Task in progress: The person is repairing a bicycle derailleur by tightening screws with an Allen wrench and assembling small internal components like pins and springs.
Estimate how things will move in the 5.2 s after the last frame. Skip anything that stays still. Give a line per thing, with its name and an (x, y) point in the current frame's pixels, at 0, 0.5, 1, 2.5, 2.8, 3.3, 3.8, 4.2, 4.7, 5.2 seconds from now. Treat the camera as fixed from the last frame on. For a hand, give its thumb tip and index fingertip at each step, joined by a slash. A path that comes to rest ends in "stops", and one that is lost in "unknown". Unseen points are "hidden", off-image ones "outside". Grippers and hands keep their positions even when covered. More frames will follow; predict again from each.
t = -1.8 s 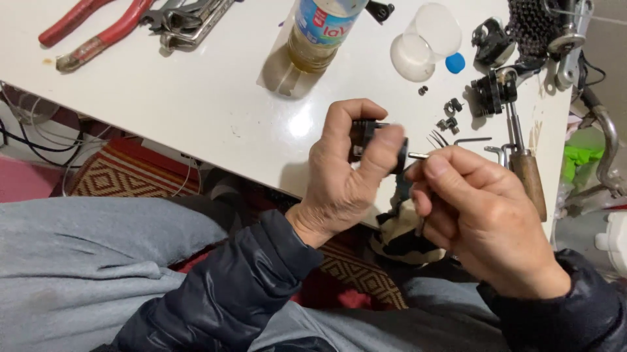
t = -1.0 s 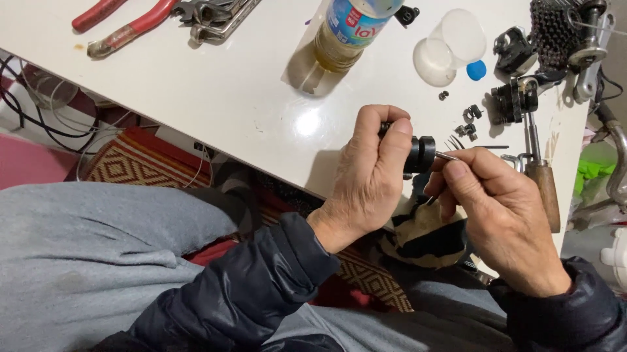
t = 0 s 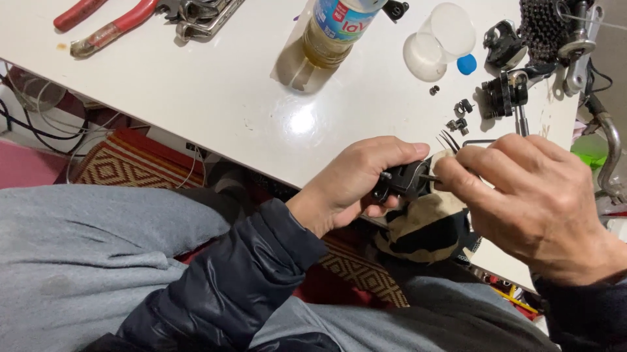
black derailleur part: (404, 180) (392, 152) (409, 181) (396, 171) (395, 177) (402, 190) (386, 157) (405, 192) (387, 153) (389, 158)
long silver Allen wrench: (431, 179) (431, 210) (436, 178) (428, 167) (423, 177) (426, 193) (425, 217) (431, 193) (429, 210) (436, 168)
left hand: (417, 147)/(417, 167) (422, 150)/(401, 121) (417, 144)/(421, 163) (406, 133)/(411, 156) (411, 143)/(416, 164) (418, 159)/(417, 179) (415, 159)/(398, 128) (421, 160)/(421, 185) (414, 155)/(399, 127) (391, 118)/(404, 139)
right hand: (459, 162)/(443, 160) (444, 167)/(422, 187) (444, 167)/(441, 170) (431, 170)/(434, 160) (448, 163)/(437, 165) (443, 194)/(437, 176) (441, 174)/(420, 195) (459, 181)/(445, 178) (439, 165)/(420, 187) (443, 174)/(436, 162)

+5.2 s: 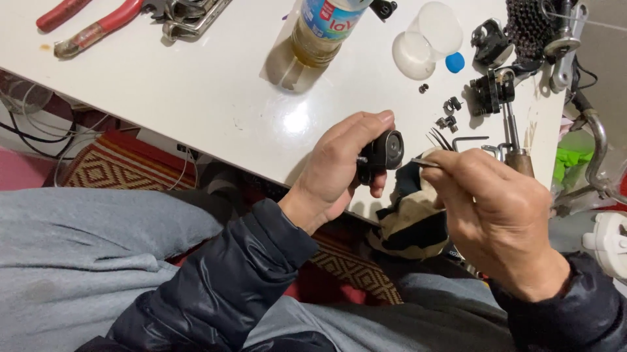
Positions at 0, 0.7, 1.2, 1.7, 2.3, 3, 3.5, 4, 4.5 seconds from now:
black derailleur part: (380, 154) (389, 176) (393, 183) (397, 190) (371, 155) (390, 161) (388, 164) (396, 181) (396, 189)
long silver Allen wrench: (426, 163) (416, 171) (416, 183) (420, 191) (414, 212) (427, 177) (434, 170) (419, 181) (420, 189)
left hand: (380, 115)/(395, 135) (403, 142)/(408, 166) (408, 151)/(416, 174) (412, 158)/(414, 185) (401, 156)/(384, 130) (414, 158)/(407, 156) (388, 127)/(403, 147) (410, 147)/(417, 173) (413, 154)/(423, 180)
right hand: (433, 170)/(426, 157) (437, 165)/(434, 163) (444, 178)/(431, 167) (447, 188)/(431, 172) (424, 168)/(405, 190) (436, 180)/(429, 187) (435, 181)/(424, 170) (443, 175)/(434, 172) (440, 191)/(433, 176)

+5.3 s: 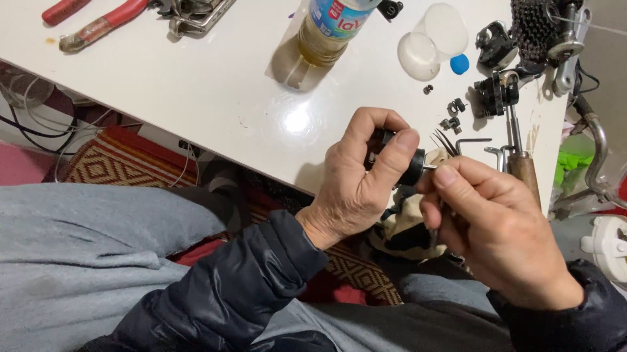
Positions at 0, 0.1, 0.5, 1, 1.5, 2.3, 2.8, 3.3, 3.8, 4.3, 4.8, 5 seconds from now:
black derailleur part: (402, 159) (397, 157) (390, 167) (398, 186) (404, 169) (408, 184) (403, 166) (406, 166) (390, 161) (396, 174) (397, 189) (400, 184)
long silver Allen wrench: (437, 200) (446, 215) (432, 170) (420, 186) (428, 172) (429, 192) (424, 207) (435, 171) (433, 170) (425, 175) (419, 186) (423, 182)
left hand: (409, 144)/(405, 133) (404, 143)/(400, 129) (391, 122)/(405, 149) (414, 147)/(419, 177) (405, 141)/(403, 143) (407, 146)/(411, 172) (397, 148)/(397, 133) (394, 139)/(396, 130) (380, 117)/(399, 138) (395, 125)/(411, 158) (415, 153)/(418, 178) (412, 146)/(414, 170)
right hand: (443, 172)/(422, 191) (454, 165)/(428, 188) (442, 177)/(434, 169) (454, 180)/(437, 177) (432, 184)/(419, 190) (443, 186)/(437, 186) (434, 173)/(415, 192) (439, 180)/(425, 182) (433, 183)/(423, 178) (428, 186)/(423, 183) (444, 183)/(436, 176) (436, 181)/(436, 181)

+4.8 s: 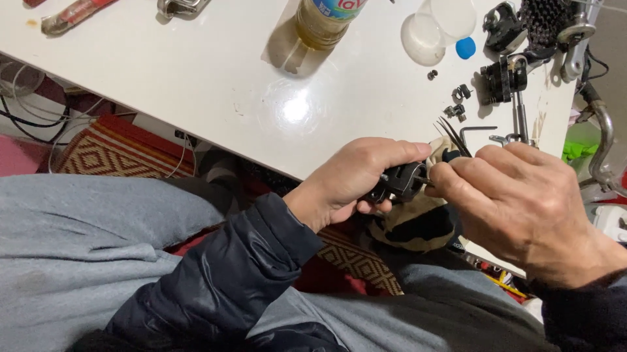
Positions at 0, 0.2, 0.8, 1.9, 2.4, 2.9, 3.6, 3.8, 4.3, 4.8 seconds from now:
black derailleur part: (400, 183) (404, 178) (409, 165) (390, 158) (400, 174) (406, 173) (405, 158) (404, 157) (399, 172) (398, 181)
long silver Allen wrench: (422, 181) (427, 177) (432, 166) (438, 161) (426, 172) (433, 172) (432, 163) (435, 164) (429, 169) (423, 179)
left hand: (419, 146)/(421, 172) (417, 139)/(417, 163) (413, 131)/(417, 138) (397, 121)/(408, 139) (413, 138)/(418, 164) (409, 133)/(413, 160) (392, 134)/(396, 124) (392, 129)/(395, 124) (405, 127)/(414, 155) (417, 149)/(420, 173)
right hand: (448, 177)/(440, 170) (440, 175)/(440, 175) (436, 174)/(431, 176) (442, 170)/(438, 162) (445, 169)/(440, 167) (442, 176)/(439, 182) (442, 167)/(422, 182) (439, 176)/(424, 177) (440, 179)/(432, 167) (443, 177)/(436, 173)

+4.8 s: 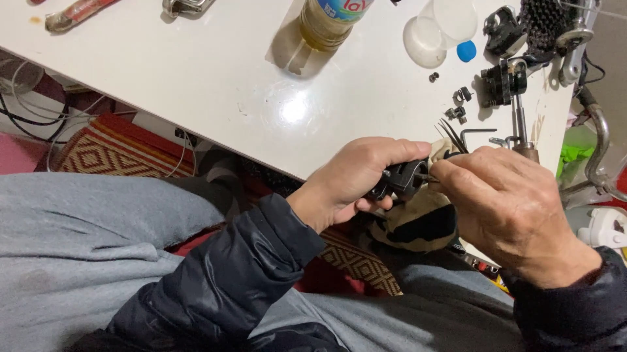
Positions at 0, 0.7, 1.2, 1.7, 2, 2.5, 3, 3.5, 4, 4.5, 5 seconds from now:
black derailleur part: (400, 179) (403, 161) (395, 152) (393, 151) (396, 161) (394, 178) (410, 164) (409, 160) (379, 144) (374, 148) (383, 143)
long silver Allen wrench: (424, 177) (430, 164) (428, 204) (440, 155) (425, 164) (418, 179) (439, 165) (436, 161) (421, 144) (408, 128) (408, 133)
left hand: (419, 147)/(421, 171) (409, 128)/(408, 140) (406, 140)/(400, 124) (386, 112)/(399, 122) (397, 116)/(409, 136) (408, 143)/(412, 166) (400, 126)/(404, 140) (396, 126)/(396, 129) (367, 104)/(388, 126) (371, 110)/(385, 136) (380, 104)/(390, 121)
right hand: (444, 175)/(438, 171) (431, 174)/(418, 177) (441, 160)/(423, 180) (440, 170)/(436, 156) (433, 172)/(429, 158) (446, 170)/(430, 167) (441, 176)/(425, 176) (439, 169)/(423, 178) (427, 155)/(425, 144) (401, 161)/(398, 143) (443, 173)/(451, 161)

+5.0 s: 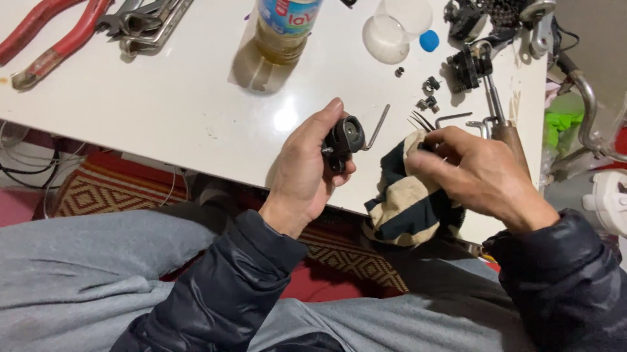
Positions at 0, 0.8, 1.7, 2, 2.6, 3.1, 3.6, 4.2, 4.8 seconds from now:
black derailleur part: (343, 141) (352, 147) (375, 174) (375, 174) (372, 176) (372, 172) (370, 168) (360, 166) (366, 160)
black and beige striped cloth: (408, 196) (411, 194) (415, 188) (415, 192) (416, 191) (422, 189) (434, 179) (396, 193) (392, 206)
dark metal tweezers: (423, 122) (423, 122) (423, 122) (441, 139) (449, 124) stops
left hand: (331, 104)/(348, 118) (344, 110)/(360, 123) (384, 137)/(390, 147) (386, 138)/(392, 151) (383, 138)/(390, 151) (380, 136)/(389, 149) (371, 131)/(389, 148) (357, 126)/(373, 147) (361, 140)/(361, 133)
right hand: (414, 161)/(425, 146) (442, 199)/(440, 188) (451, 154)/(459, 147) (455, 157)/(458, 151) (435, 158)/(440, 142) (445, 145)/(452, 126) (479, 122)/(479, 114) (389, 175)/(383, 158) (408, 163)/(395, 160)

